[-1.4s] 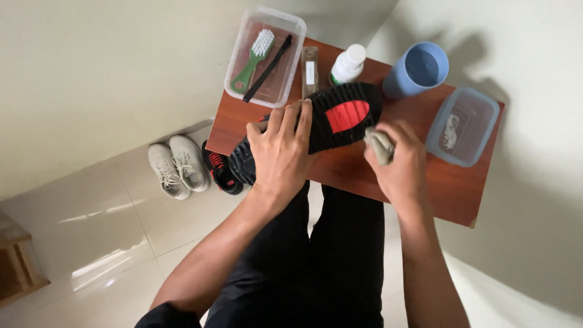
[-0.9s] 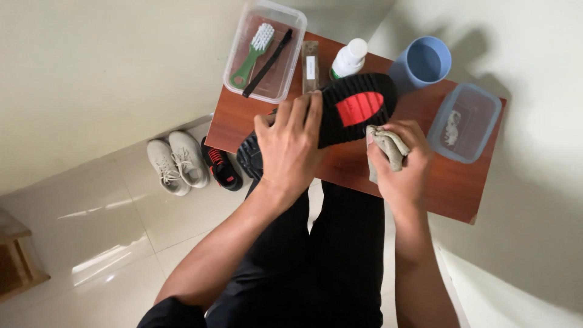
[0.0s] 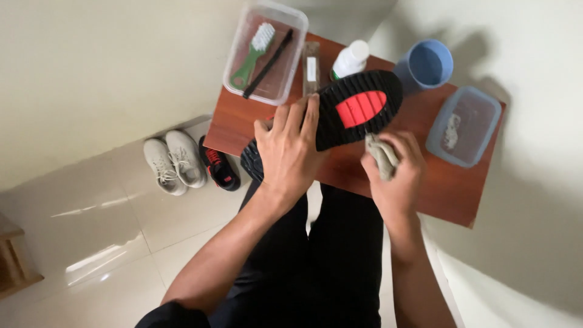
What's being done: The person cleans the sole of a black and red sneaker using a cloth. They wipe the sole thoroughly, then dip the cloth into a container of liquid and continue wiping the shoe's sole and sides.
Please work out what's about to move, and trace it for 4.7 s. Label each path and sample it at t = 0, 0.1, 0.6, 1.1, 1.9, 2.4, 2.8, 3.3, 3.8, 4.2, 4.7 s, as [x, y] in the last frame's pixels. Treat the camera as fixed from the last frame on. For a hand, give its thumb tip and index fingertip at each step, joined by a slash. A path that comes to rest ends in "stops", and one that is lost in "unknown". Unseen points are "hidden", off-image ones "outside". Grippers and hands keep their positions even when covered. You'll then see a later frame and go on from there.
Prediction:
black and red sneaker: [324, 120] [332, 115] [368, 116] [396, 115] [386, 122] [376, 126] [381, 122] [381, 120] [378, 116] [386, 108] [406, 106]
grey-beige cleaning cloth: [383, 155] [387, 158] [382, 171] stops
left hand: [319, 134]/[315, 88] [321, 137]/[309, 88] [347, 150]/[318, 96] [340, 147]/[347, 112] [351, 127]/[359, 94] [349, 112]/[357, 107] [351, 120]/[355, 90] [348, 122]/[350, 85] [343, 127]/[344, 86] [346, 128]/[346, 87] [349, 148]/[353, 122]
right hand: [370, 148]/[376, 138] [377, 151]/[384, 142] [391, 143]/[399, 101] [430, 144]/[431, 98] [450, 119]/[414, 90] [434, 116]/[402, 92] [412, 115]/[440, 83] [368, 145]/[432, 102] [359, 143]/[426, 92] [355, 144]/[437, 89] [352, 154]/[467, 123]

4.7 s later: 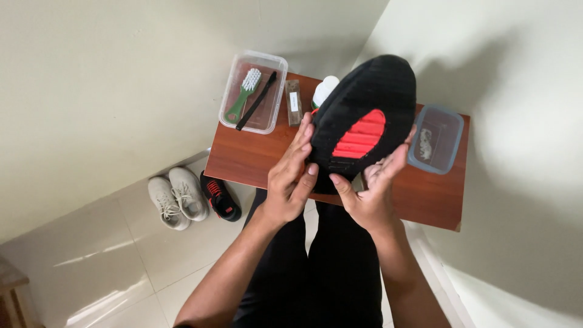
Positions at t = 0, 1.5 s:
black and red sneaker: [359, 128] [331, 161]
left hand: [317, 165]/[314, 143] [353, 208]/[304, 156]
right hand: [324, 171]/[408, 137] [335, 208]/[363, 194]

